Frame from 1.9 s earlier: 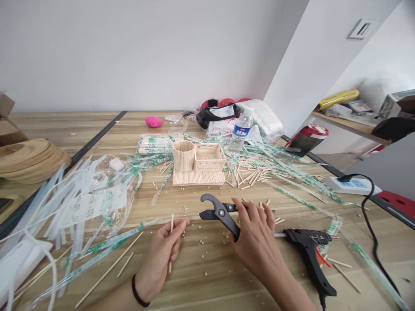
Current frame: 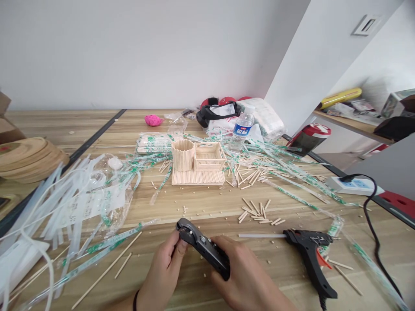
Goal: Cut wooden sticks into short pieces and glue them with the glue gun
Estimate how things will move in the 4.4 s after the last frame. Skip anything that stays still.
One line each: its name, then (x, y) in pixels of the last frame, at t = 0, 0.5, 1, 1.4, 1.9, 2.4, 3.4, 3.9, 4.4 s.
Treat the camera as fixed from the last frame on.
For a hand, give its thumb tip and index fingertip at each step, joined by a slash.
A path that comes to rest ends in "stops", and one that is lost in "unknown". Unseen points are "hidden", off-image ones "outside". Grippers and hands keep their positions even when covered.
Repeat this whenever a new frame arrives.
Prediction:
black pruning shears: (204, 245) (204, 246) (204, 246) (204, 245) (205, 246) (204, 246) (200, 237) stops
left hand: (187, 237)/(196, 239) (189, 236)/(197, 236) (189, 237)/(198, 235) (191, 235)/(198, 236) (192, 234)/(197, 244) (191, 235)/(192, 249) (187, 233)/(193, 243) (190, 233)/(193, 247) (190, 233)/(192, 247)
right hand: (220, 271)/(213, 264) (221, 273)/(214, 266) (220, 270)/(217, 269) (221, 269)/(217, 267) (221, 271)/(217, 269) (220, 271)/(215, 268) (211, 253)/(212, 256) (211, 249)/(214, 253) (214, 250)/(215, 253)

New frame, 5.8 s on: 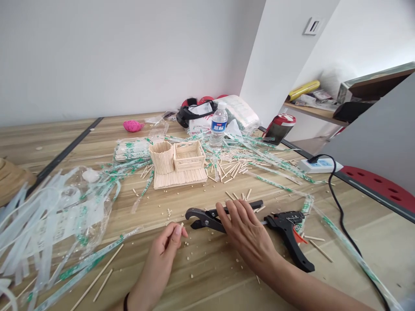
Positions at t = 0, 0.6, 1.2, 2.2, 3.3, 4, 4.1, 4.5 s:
black pruning shears: (214, 219) (214, 221) (203, 234) (217, 207) (203, 237) (201, 243) stops
thin wooden stick: (181, 227) (167, 232) (171, 232) (173, 224) (179, 223) (182, 228) stops
left hand: (183, 225)/(185, 239) (183, 226)/(182, 227) (192, 226)/(191, 231) (180, 226)/(180, 233) (180, 223)/(189, 233) (186, 229)/(191, 246) (186, 229)/(191, 247) (185, 228)/(193, 244)
right hand: (235, 221)/(219, 205) (238, 232)/(219, 203) (227, 249)/(206, 212) (222, 228)/(214, 222) (214, 260)/(206, 255) (214, 266)/(205, 261) stops

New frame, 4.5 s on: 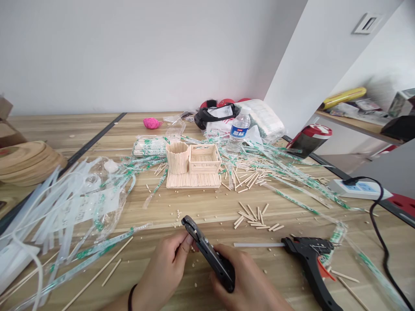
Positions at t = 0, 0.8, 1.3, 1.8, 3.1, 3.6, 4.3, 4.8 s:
black pruning shears: (208, 251) (207, 248) (208, 244) (208, 251) (223, 228) (212, 261) stops
thin wooden stick: (191, 232) hidden hidden hidden (193, 243) hidden hidden hidden
left hand: (194, 234)/(200, 251) (193, 233)/(198, 250) (193, 234)/(198, 250) (198, 247)/(198, 265) (201, 244)/(202, 258) (200, 255)/(197, 261) (205, 260)/(201, 265) (202, 258)/(199, 266)
right hand: (219, 279)/(210, 273) (221, 273)/(211, 268) (222, 263)/(210, 259) (223, 269)/(219, 271) (245, 256)/(237, 243) (237, 295)/(226, 283) (237, 301)/(231, 296) (235, 298)/(232, 298)

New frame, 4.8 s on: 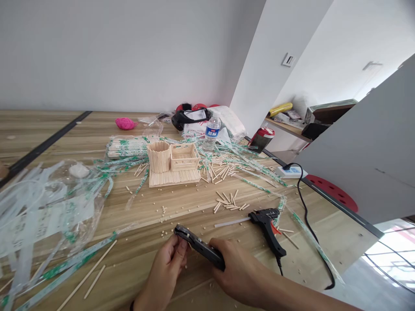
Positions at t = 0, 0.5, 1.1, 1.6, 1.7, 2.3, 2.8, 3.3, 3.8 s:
left hand: (192, 238)/(189, 250) (192, 236)/(188, 247) (191, 235)/(188, 248) (190, 234)/(189, 245) (190, 234)/(188, 245) (188, 233)/(187, 245) stops
right hand: (220, 267)/(217, 267) (215, 264)/(212, 264) (219, 264)/(214, 265) (220, 263)/(213, 262) (219, 262)/(213, 262) (218, 259)/(214, 262) stops

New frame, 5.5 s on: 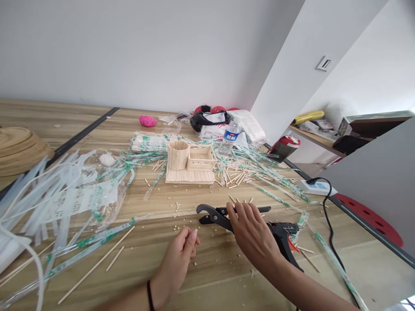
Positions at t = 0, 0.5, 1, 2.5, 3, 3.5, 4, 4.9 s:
black pruning shears: (222, 218) (221, 217) (225, 213) (242, 190) stops
black hot glue gun: (284, 237) (284, 237) (284, 237) (284, 237) (284, 237) (284, 232) (292, 197) (215, 219)
thin wooden stick: (195, 232) (196, 231) (163, 202) (144, 195) stops
tiny cut wooden piece: hidden hidden hidden hidden hidden (178, 250) (182, 235) (176, 233)
left hand: (199, 228)/(197, 245) (199, 229)/(197, 246) (163, 205)/(173, 202) (187, 215)/(193, 216) (183, 231)/(180, 234) (182, 247)/(176, 249) (184, 235)/(179, 232) (179, 231)/(174, 232)
right hand: (241, 219)/(227, 204) (242, 220)/(227, 204) (244, 220)/(234, 201) (244, 203)/(246, 185) (250, 191)/(252, 178) (276, 240)/(283, 238) (288, 204)/(275, 207) (221, 231)/(219, 250)

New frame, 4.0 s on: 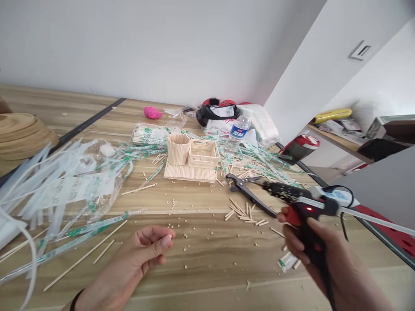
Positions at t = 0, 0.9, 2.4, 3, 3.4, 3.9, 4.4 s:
black hot glue gun: (305, 210) (207, 223) (207, 225) (207, 225) (209, 224) stops
left hand: (172, 237)/(169, 232) (168, 231)/(165, 231) stops
right hand: (297, 215)/(281, 216) (214, 238)/(211, 257) (213, 237)/(215, 257) stops

